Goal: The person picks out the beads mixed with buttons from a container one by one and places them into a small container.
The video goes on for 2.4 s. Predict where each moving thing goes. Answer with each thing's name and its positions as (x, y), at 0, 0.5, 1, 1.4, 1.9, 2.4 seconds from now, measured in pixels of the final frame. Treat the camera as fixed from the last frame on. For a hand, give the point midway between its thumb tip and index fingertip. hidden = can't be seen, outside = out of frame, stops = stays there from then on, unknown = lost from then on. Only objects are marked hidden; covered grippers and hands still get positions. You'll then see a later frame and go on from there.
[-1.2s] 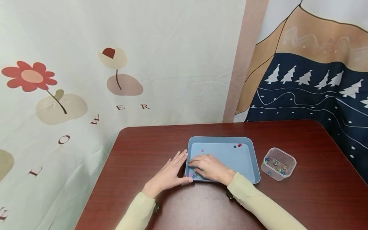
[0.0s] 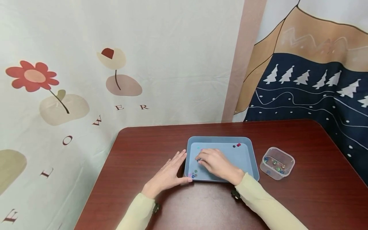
small dark blue bead: (198, 160) (210, 155) (229, 151) (245, 149) (267, 149) (277, 154)
right hand: (192, 162) (204, 156) (222, 153) (240, 150) (262, 151) (272, 156)

